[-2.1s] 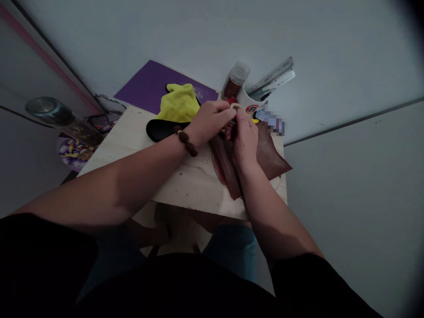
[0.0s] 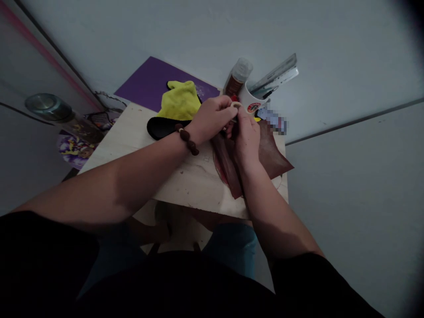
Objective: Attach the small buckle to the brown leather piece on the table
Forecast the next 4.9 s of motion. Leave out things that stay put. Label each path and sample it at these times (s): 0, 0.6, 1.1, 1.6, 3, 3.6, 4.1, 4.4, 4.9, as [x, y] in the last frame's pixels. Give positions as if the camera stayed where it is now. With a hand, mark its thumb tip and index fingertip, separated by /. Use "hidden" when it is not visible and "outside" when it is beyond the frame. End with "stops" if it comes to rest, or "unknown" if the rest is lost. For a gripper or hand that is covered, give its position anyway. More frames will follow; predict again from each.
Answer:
right hand: [242, 104]/[227, 113] [243, 104]/[227, 116] [244, 106]/[227, 118] [235, 106]/[228, 123] [240, 105]/[228, 119] [239, 106]/[229, 119] [238, 106]/[230, 121] [237, 107]/[228, 118] [238, 106]/[228, 110]

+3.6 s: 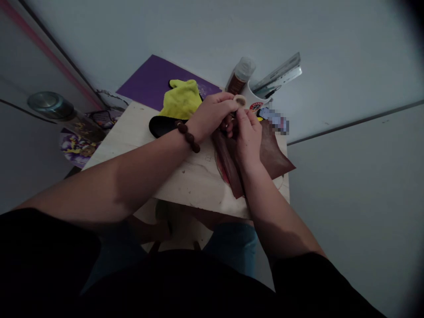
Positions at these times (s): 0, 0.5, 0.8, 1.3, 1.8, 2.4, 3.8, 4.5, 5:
small brass buckle: [239, 102] [240, 102] [240, 103] [241, 104] [237, 109] stops
left hand: [247, 102]/[240, 111] [245, 104]/[237, 115] [244, 105]/[238, 112] [246, 103]/[238, 117] [243, 106]/[236, 117] [241, 106]/[236, 116] [233, 109]/[233, 115] [232, 111]/[234, 119] [234, 112]/[234, 121]
right hand: [241, 105]/[231, 118] [240, 106]/[232, 120] [240, 106]/[230, 118] [241, 105]/[230, 109] [247, 105]/[240, 104] [249, 104]/[241, 109] [233, 113]/[231, 121] [235, 112]/[232, 122] [245, 102]/[233, 120]

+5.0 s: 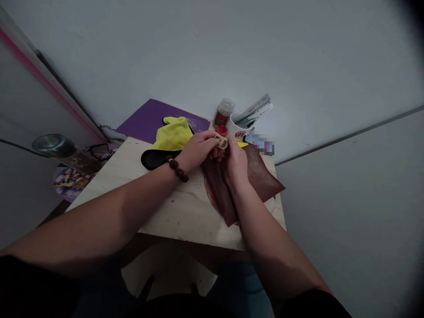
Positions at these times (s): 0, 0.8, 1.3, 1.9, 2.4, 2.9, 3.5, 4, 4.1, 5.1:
left hand: [220, 143]/[220, 150] [220, 139]/[221, 146] [220, 146]/[224, 142] [220, 146]/[223, 143] [219, 146]/[223, 142] [219, 145]/[223, 143] [220, 143]/[220, 146] stops
right hand: [229, 134]/[220, 149] [223, 136]/[218, 149] [227, 134]/[221, 150] [225, 135]/[219, 150] [224, 137]/[219, 150] [223, 136]/[218, 147] stops

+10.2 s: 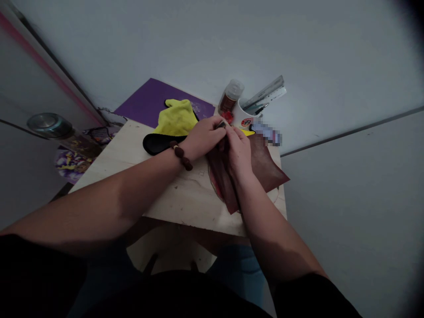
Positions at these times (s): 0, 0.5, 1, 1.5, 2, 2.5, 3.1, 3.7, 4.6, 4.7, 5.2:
small brass buckle: [223, 125] [223, 125] [222, 125] [222, 125] [222, 125] [222, 125] [223, 126] [222, 125] [229, 126] stops
right hand: [227, 121]/[222, 134] [226, 121]/[222, 134] [227, 121]/[223, 137] [227, 122]/[223, 137] [227, 122]/[224, 137] [227, 122]/[224, 137] [228, 124]/[223, 137] [228, 123]/[222, 136] [237, 121]/[229, 135] [237, 120]/[231, 134] [233, 121]/[229, 132]

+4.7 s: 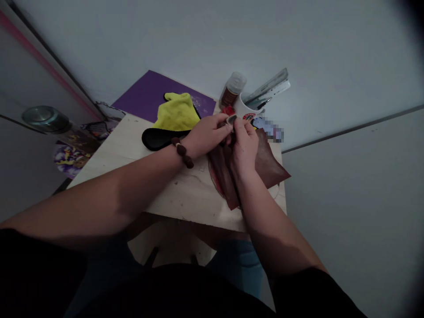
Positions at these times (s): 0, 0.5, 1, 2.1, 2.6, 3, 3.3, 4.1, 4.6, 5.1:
small brass buckle: [231, 120] [232, 121] [228, 125] [226, 127] [226, 127] [226, 127] [227, 128] [226, 129] [228, 126] [230, 131]
left hand: [232, 128]/[233, 133] [231, 131]/[234, 131] [230, 133]/[233, 132] [230, 135]/[231, 132] [229, 135]/[231, 132] [230, 136]/[231, 132] [232, 135]/[232, 133] [230, 136]/[231, 133] [232, 129]/[230, 136] [233, 127]/[231, 136]
right hand: [239, 115]/[232, 129] [234, 116]/[230, 127] [231, 115]/[227, 128] [230, 118]/[227, 130] [230, 119]/[226, 129] [230, 118]/[226, 128] [230, 116]/[227, 128] [232, 117]/[228, 131] stops

